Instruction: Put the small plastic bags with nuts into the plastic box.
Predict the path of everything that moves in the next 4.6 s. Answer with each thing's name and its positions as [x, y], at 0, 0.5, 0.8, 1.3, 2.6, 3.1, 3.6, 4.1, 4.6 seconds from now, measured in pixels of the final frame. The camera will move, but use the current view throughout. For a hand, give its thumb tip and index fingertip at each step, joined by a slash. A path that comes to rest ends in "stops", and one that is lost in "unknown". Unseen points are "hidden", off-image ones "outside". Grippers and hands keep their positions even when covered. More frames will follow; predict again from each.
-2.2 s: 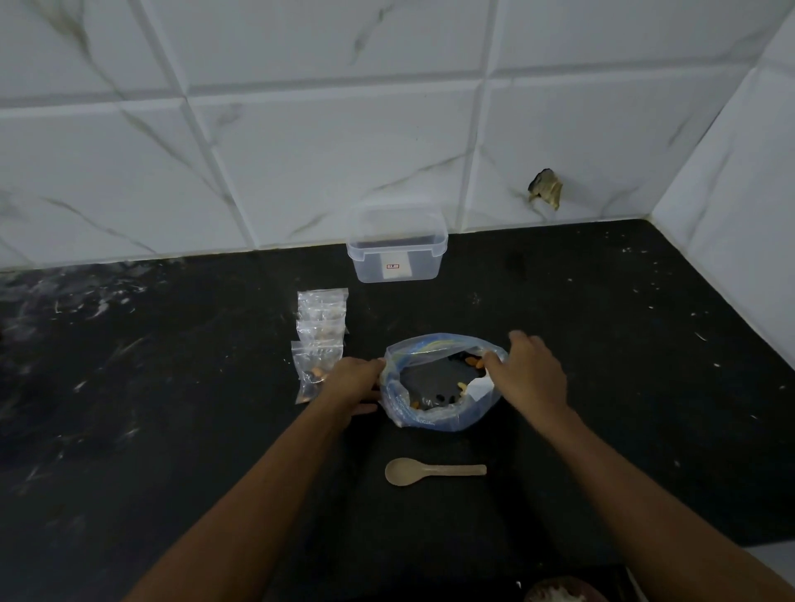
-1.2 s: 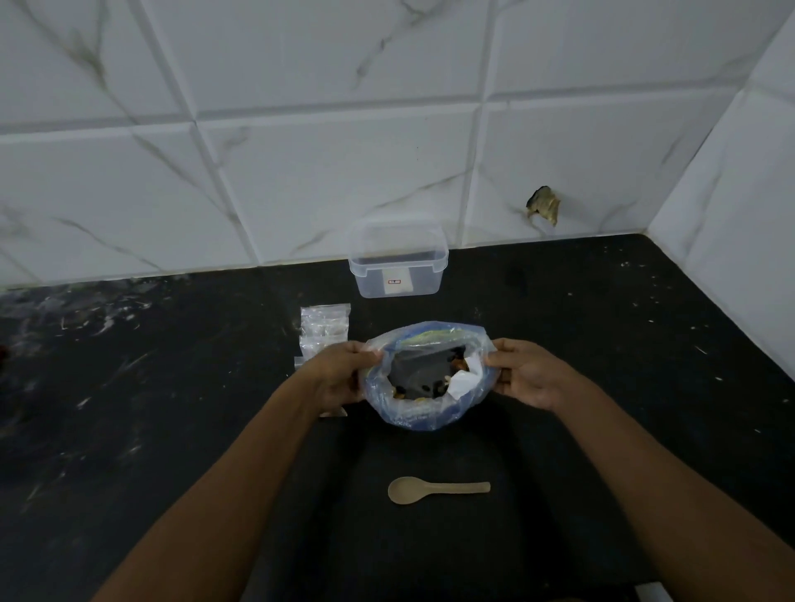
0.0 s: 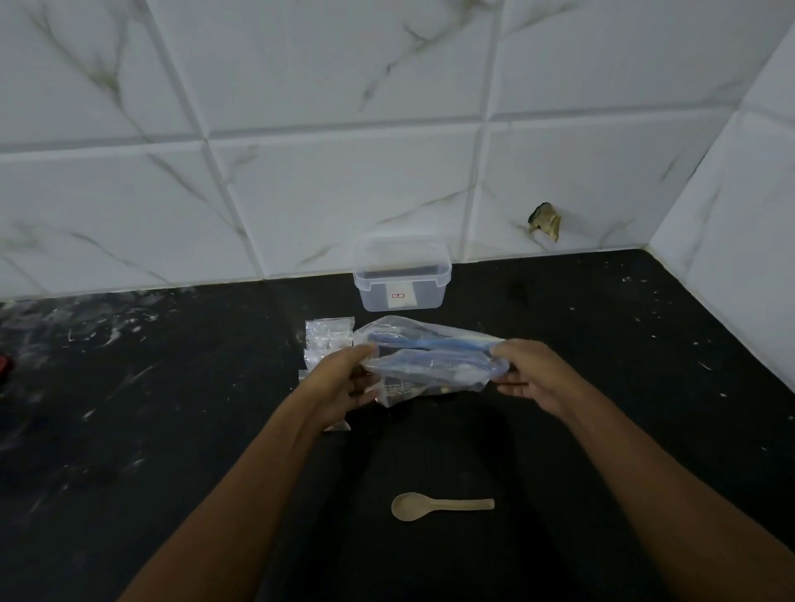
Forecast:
large zip bag with blue seal: [431, 361] [431, 372] [432, 377] [428, 383] [431, 357] [437, 360] [440, 367] [443, 354] [444, 363]
left hand: [374, 345]/[381, 353] [375, 367]/[365, 363] [368, 366]/[369, 363] [363, 350]/[378, 343] [375, 352]/[383, 348] [365, 357]/[361, 349] [366, 342]/[369, 350] [369, 332]/[367, 333] [360, 327]/[359, 327]
right hand: [487, 351]/[484, 354] [491, 364]/[496, 354] [492, 359]/[499, 365] [469, 384]/[469, 386] [494, 366]/[492, 355] [515, 335]/[515, 330] [522, 355]/[523, 351] [514, 340]/[519, 337] [527, 329]/[523, 327]

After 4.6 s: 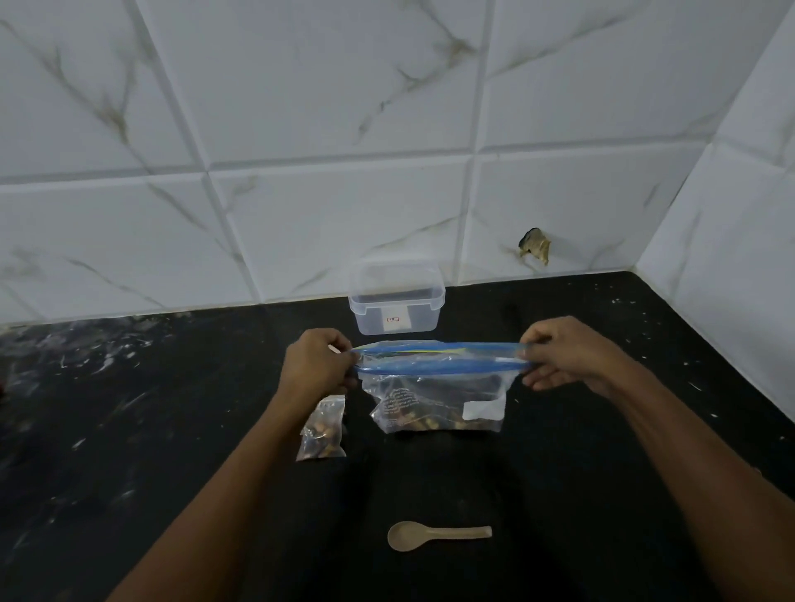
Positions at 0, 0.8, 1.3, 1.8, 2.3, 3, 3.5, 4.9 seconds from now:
large zip bag with blue seal: [439, 387] [448, 382] [469, 385] [461, 370] [454, 374] [448, 375] [434, 374] [448, 374]
left hand: [356, 352]/[354, 353] [371, 348]/[375, 345] [402, 392]/[390, 369] [390, 413]/[397, 420] [399, 296]/[407, 296] [480, 314]/[474, 279] [536, 317]/[522, 318] [371, 391]/[378, 379]
right hand: [520, 353]/[516, 351] [511, 333]/[501, 323] [397, 343]/[403, 334] [416, 296]/[424, 297] [419, 317]/[418, 305] [526, 346]/[522, 332] [498, 386]/[496, 369] [512, 366]/[506, 353]

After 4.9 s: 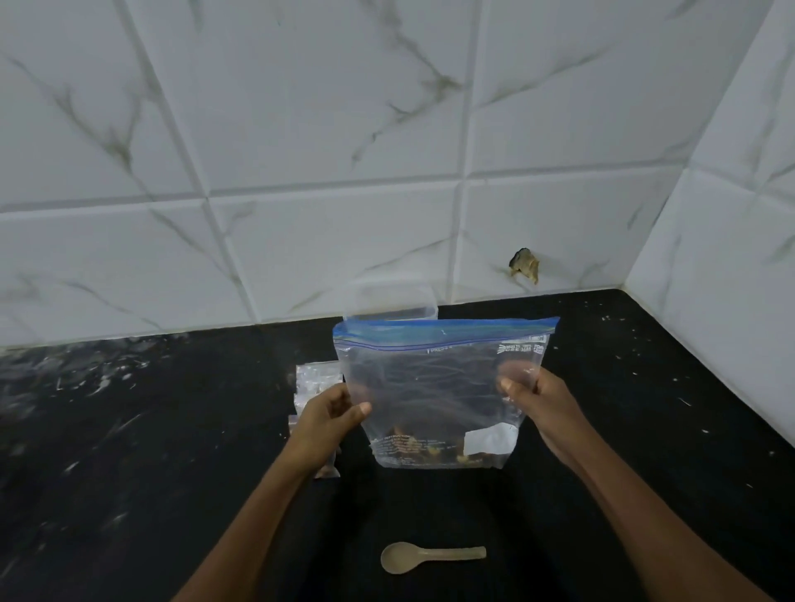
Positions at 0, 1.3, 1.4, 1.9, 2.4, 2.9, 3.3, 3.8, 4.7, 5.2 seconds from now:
large zip bag with blue seal: [441, 392] [446, 434] [457, 424] [527, 400] [519, 413] [519, 413] [519, 413] [519, 413] [519, 413] [529, 410]
clear plastic box: [390, 304] [390, 304] [390, 304] [390, 304] [390, 304] [390, 304] [387, 309] [395, 344] [401, 371] [406, 377]
left hand: [364, 409]/[370, 398] [369, 413]/[371, 412] [382, 402]/[383, 401] [451, 380]/[454, 379] [412, 355]/[410, 349] [337, 296]/[336, 313] [339, 291]/[354, 308] [334, 320]/[359, 335] [354, 367]/[342, 360] [472, 408]/[449, 374]
right hand: [502, 384]/[496, 370] [517, 415]/[515, 412] [531, 405]/[528, 400] [603, 384]/[603, 375] [592, 337]/[601, 313] [448, 265]/[453, 285] [426, 277]/[418, 299] [440, 300]/[443, 328] [475, 319]/[477, 333] [609, 360]/[635, 353]

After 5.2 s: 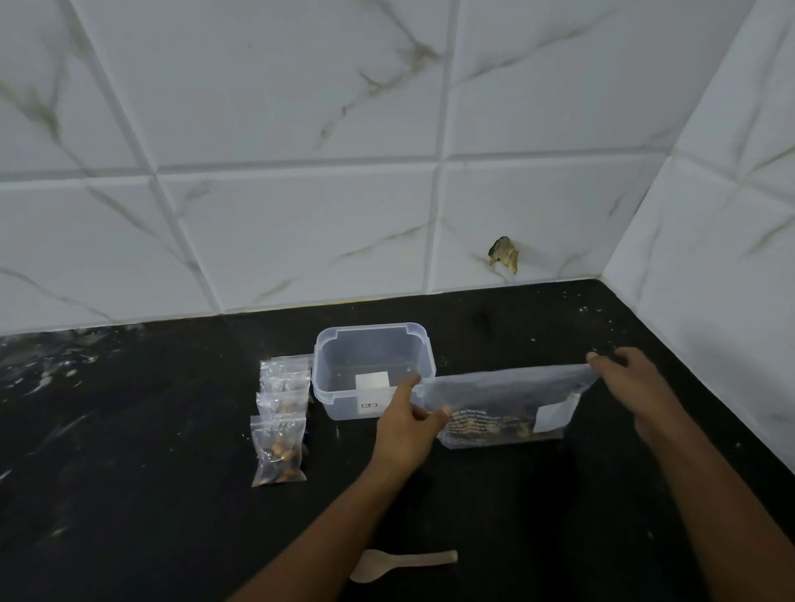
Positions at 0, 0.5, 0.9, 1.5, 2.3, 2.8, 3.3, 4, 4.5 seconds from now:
large zip bag with blue seal: [506, 405] [513, 412] [486, 336] [372, 333] [376, 342] [380, 351] [378, 351] [378, 352] [351, 351]
left hand: [446, 407]/[423, 371] [435, 394]/[439, 393] [382, 312]/[388, 317] [303, 321]/[308, 319] [319, 341]/[310, 330] [355, 356]/[344, 309] [347, 353]/[347, 323] [356, 352]/[345, 310] [242, 455]/[240, 435]
right hand: [587, 356]/[614, 348] [586, 408]/[586, 388] [577, 309]/[575, 301] [442, 311]/[441, 305] [418, 326]/[434, 302] [397, 357]/[408, 304] [409, 349]/[412, 318] [408, 358]/[415, 313] [303, 429]/[302, 427]

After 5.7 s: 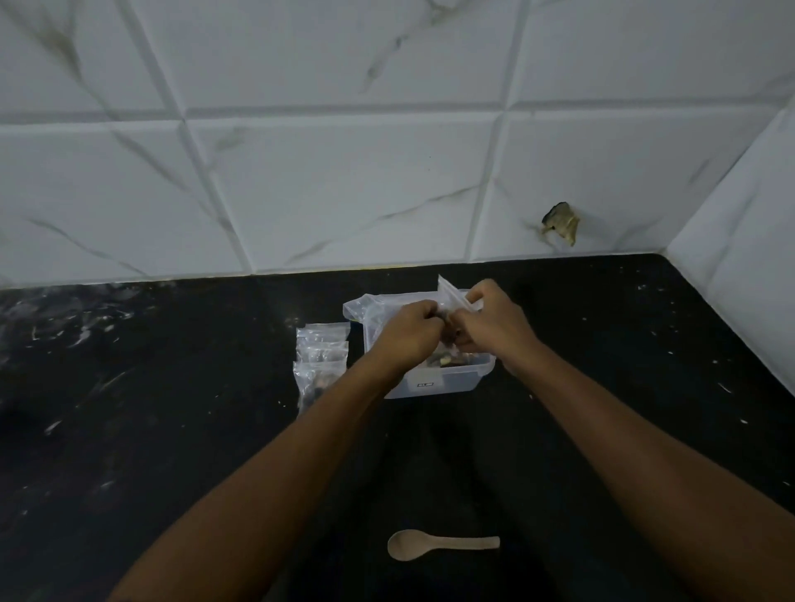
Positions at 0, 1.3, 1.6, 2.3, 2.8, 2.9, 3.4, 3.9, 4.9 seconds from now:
small plastic bag of nuts: [455, 310] [463, 346] stops
small plastic bag of nuts: [317, 384] [312, 398] [315, 400] [417, 310] [440, 339] [440, 342] [431, 352] [447, 350] [447, 350]
small plastic bag of nuts: [322, 354] [322, 354] [322, 354] [322, 354] [322, 354] [322, 354] [322, 354] [315, 377] [367, 315]
left hand: [437, 326]/[452, 326] [281, 400]/[297, 399] [304, 417]/[319, 414] [391, 320]/[416, 309] [429, 342]/[441, 349] [430, 345]/[437, 354] [408, 327]/[416, 322] [272, 382]/[293, 378] [345, 339]/[375, 317]
right hand: [447, 313]/[456, 304] [318, 406]/[319, 394] [316, 413]/[331, 399] [420, 295]/[427, 291] [450, 341]/[452, 340] [447, 338]/[451, 336] [442, 324]/[448, 329] [327, 385]/[315, 377] [356, 317]/[370, 309]

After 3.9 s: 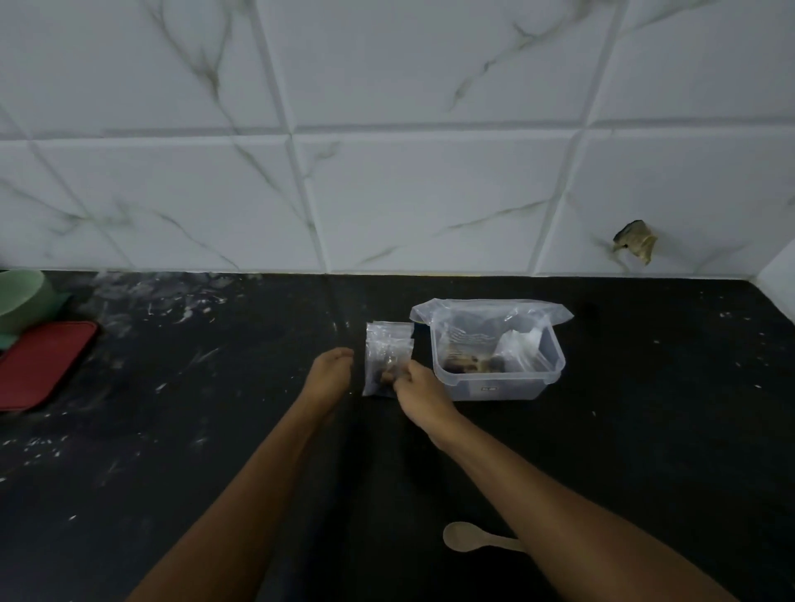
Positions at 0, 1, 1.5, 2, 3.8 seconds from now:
small plastic bag of nuts: [386, 366] [444, 311] [490, 345] [493, 359] hidden
small plastic bag of nuts: [390, 334] [390, 334] [390, 334] [390, 334] [429, 311]
left hand: [346, 368]/[365, 366] [421, 331]/[450, 313] [472, 345]/[483, 348] [486, 346]/[490, 353] [399, 309]/[426, 309]
right hand: [395, 375]/[384, 368] [433, 312]/[444, 307] [483, 341]/[491, 348] [487, 348]/[497, 348] [433, 301]/[434, 300]

